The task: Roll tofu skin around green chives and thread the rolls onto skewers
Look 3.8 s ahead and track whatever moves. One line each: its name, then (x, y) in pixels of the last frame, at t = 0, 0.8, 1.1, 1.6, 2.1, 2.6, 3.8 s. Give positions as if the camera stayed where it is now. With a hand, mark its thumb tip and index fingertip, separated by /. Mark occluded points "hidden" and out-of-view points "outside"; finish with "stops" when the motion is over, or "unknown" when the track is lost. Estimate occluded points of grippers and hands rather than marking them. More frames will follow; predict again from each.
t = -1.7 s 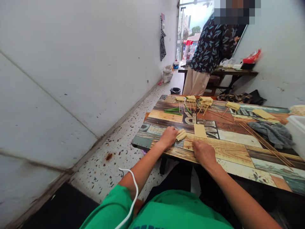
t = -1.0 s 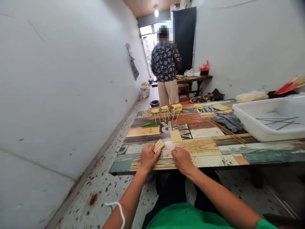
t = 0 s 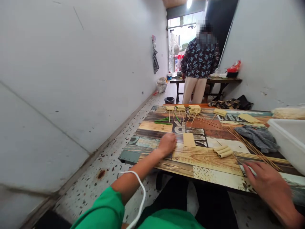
tofu skin wrapper: (189, 139) (189, 139) (189, 139) (192, 131) (174, 148) stops
small bunch of green chives: (162, 120) (168, 124) (165, 139) (160, 136) (160, 135) (167, 136) (168, 134)
left hand: (177, 141)/(179, 140) (163, 126)/(166, 126) (160, 137)/(163, 138) (155, 137)/(157, 136) (154, 137)/(158, 135) (162, 137)/(167, 136) (165, 135)/(167, 136)

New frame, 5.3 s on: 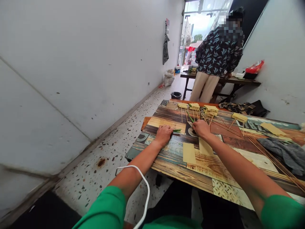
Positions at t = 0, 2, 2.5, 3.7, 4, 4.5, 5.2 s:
small bunch of green chives: (176, 131) (171, 133) (177, 128) (192, 138) (194, 140) (196, 143) (201, 141)
left hand: (172, 131)/(173, 132) (169, 129)/(170, 127) (182, 126)/(179, 130) (190, 140)/(191, 142) (193, 142)/(191, 145) (194, 142)/(196, 142) (201, 143)/(203, 138)
right hand: (194, 126)/(194, 126) (176, 132)/(176, 133) (178, 130)/(175, 129) (196, 142)/(194, 142) (196, 144)/(195, 146) (193, 145)/(198, 146) (202, 141)/(205, 141)

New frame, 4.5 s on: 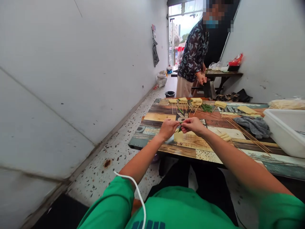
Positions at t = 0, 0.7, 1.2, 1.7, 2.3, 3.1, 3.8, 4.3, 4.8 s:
small bunch of green chives: (181, 125) (183, 122) (180, 135) (180, 136) hidden hidden hidden hidden hidden
left hand: (179, 124)/(181, 125) (182, 123)/(185, 120) (179, 136)/(179, 136) (180, 137)/(180, 140) (177, 140)/(179, 142) (178, 138)/(180, 136) (179, 139)/(178, 139) stops
right hand: (177, 125)/(181, 126) (182, 120)/(185, 121) (179, 135)/(180, 137) (182, 137)/(181, 140) (181, 140)/(183, 142) (182, 136)/(183, 139) (182, 137)/(182, 139) stops

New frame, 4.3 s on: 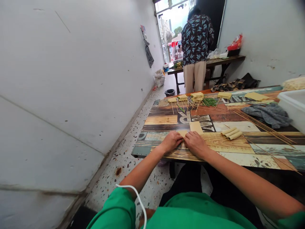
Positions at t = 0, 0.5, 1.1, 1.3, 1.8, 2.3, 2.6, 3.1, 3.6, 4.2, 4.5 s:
skewer of tofu skin rolls: (232, 134) (232, 134) (232, 134) (232, 134) (232, 134) (232, 134) (232, 134) (232, 134) (193, 140) stops
left hand: (183, 140)/(183, 142) (183, 139)/(182, 140) (181, 138)/(180, 142) (181, 138)/(179, 142) (180, 136)/(180, 139) (181, 134)/(182, 134) (182, 131)/(181, 133) (183, 131)/(182, 134) (184, 131)/(184, 132) (184, 130)/(182, 135) (183, 130)/(182, 135)
right hand: (185, 140)/(185, 141) (185, 138)/(186, 141) (186, 138)/(186, 139) (185, 140)/(185, 140) (184, 138)/(184, 137) (184, 134)/(184, 133) (186, 133)/(184, 130) (256, 146)/(253, 147) (213, 149)/(210, 152) (209, 153)/(204, 150) (208, 152)/(203, 149)

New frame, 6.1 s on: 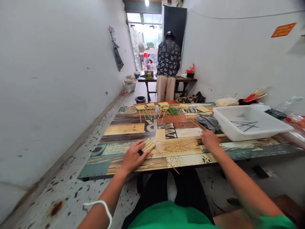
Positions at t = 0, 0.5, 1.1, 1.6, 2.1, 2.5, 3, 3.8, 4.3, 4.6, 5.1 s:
bamboo skewer: hidden (202, 125) (164, 161) (162, 162) (161, 162) (160, 161) (158, 160) (157, 158) (156, 156) (155, 155) (154, 151)
left hand: (149, 151)/(147, 143) (148, 152)/(146, 145) (148, 151)/(148, 150) (148, 151)/(148, 149) (148, 151)/(148, 150) (148, 150)/(148, 152) (148, 150)/(147, 152) (148, 150)/(148, 150) stops
right hand: (204, 135)/(203, 137) (205, 126)/(210, 133) (174, 173)/(169, 168) (172, 173)/(167, 169) (171, 172)/(166, 168) (168, 171)/(164, 167) (165, 170)/(162, 165) (163, 163)/(158, 160) (161, 160)/(157, 159) (160, 158)/(156, 157) (157, 155)/(157, 157)

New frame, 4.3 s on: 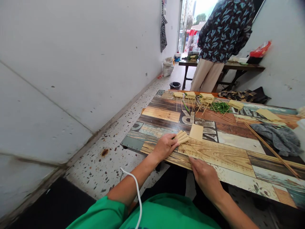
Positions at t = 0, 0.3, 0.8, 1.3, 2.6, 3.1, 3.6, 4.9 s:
skewer of tofu skin rolls: (182, 137) (181, 137) (181, 136) (185, 130) (208, 96) stops
tofu skin wrapper: (179, 134) (179, 133) (179, 133) (181, 128) hidden hidden hidden hidden
bamboo skewer: (188, 155) (187, 153) (186, 148) (198, 147) hidden hidden hidden hidden
stack of tofu skin sheets: (268, 114) (268, 114) (268, 114) (268, 114) (268, 114) (243, 117) (217, 120) (170, 141)
left hand: (179, 143)/(179, 143) (179, 143)/(179, 144) (178, 143)/(178, 143) (166, 133)/(168, 130) (169, 139)/(169, 136) unknown
right hand: (194, 162)/(188, 158) (192, 159)/(186, 156) (188, 154)/(188, 156) (199, 156)/(201, 163) (224, 98)/(223, 100) unknown

